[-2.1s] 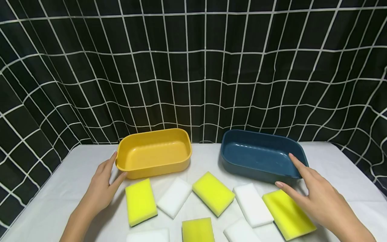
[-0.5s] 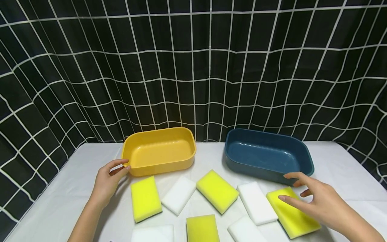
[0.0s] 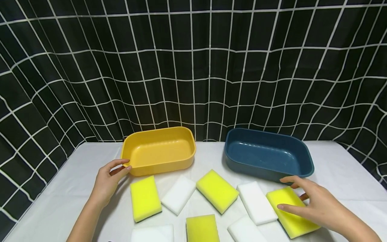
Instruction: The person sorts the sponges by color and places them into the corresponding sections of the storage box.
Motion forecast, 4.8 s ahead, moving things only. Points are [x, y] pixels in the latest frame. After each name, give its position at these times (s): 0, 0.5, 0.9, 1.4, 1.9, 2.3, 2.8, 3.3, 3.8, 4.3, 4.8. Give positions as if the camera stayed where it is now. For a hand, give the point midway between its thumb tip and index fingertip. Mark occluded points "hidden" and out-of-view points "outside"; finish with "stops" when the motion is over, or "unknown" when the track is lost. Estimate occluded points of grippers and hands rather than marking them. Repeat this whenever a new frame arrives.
yellow sponge with green scouring pad: [293, 212] [293, 212] [293, 212] [294, 208] [292, 202] [288, 199] [278, 194] [264, 183] [245, 170] [226, 162] [213, 155]
right hand: [279, 185] [278, 192] [280, 191] [283, 188] [284, 183] [280, 182] [272, 180] [259, 171] [242, 160] [227, 153] [217, 147]

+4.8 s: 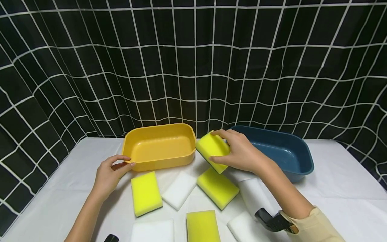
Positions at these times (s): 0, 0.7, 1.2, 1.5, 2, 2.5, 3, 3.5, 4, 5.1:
yellow sponge with green scouring pad: [215, 152] [196, 140] [186, 136] [181, 135] [177, 134] [177, 146] stops
right hand: [218, 144] [203, 134] [192, 130] [188, 129] [185, 127] [186, 125] [193, 128] [200, 133] [206, 140] [219, 159]

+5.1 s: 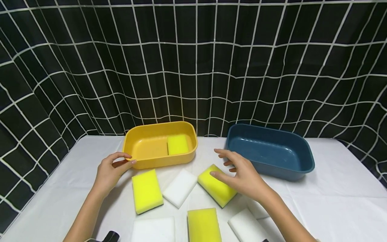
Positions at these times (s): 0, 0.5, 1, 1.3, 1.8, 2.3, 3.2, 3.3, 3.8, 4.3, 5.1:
yellow sponge with green scouring pad: [218, 186] [218, 186] [218, 186] [218, 186] [217, 185] [217, 184] [216, 176] [215, 175] [209, 164] [202, 156] [189, 161]
right hand: [220, 157] [219, 161] [219, 168] [219, 172] [218, 176] [220, 174] [220, 168] [219, 166] [213, 156] [209, 149] [197, 140]

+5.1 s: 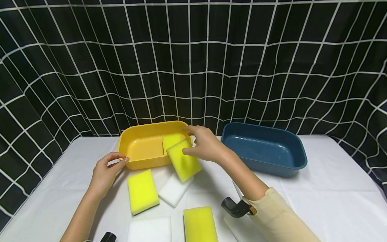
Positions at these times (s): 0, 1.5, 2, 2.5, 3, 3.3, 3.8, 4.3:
yellow sponge with green scouring pad: [184, 160] [184, 155] [175, 151] [165, 141] [159, 133] [159, 133] [153, 147] [153, 147]
right hand: [193, 139] [190, 136] [184, 133] [182, 126] [182, 121] [183, 124] [180, 131] [176, 133]

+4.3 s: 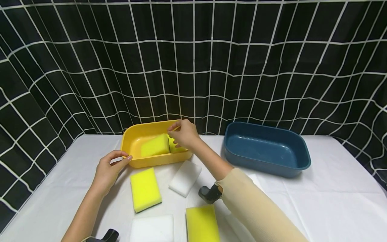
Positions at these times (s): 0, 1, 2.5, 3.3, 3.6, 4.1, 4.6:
right hand: [179, 132] [188, 143] [208, 176] [207, 199] [208, 203] stops

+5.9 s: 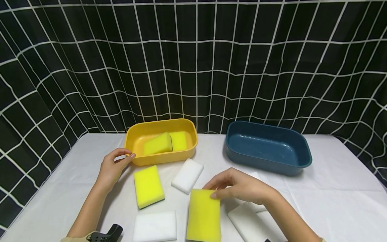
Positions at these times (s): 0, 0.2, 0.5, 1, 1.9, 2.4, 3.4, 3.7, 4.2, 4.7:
yellow sponge with green scouring pad: [204, 216] [203, 210] [202, 202] [201, 194] [197, 175] [196, 161] [191, 131] [189, 129] [179, 132] [177, 134]
right hand: [214, 187] [215, 182] [216, 177] [217, 170] [216, 157] [215, 145] [210, 122] [207, 120] [200, 122] [195, 122]

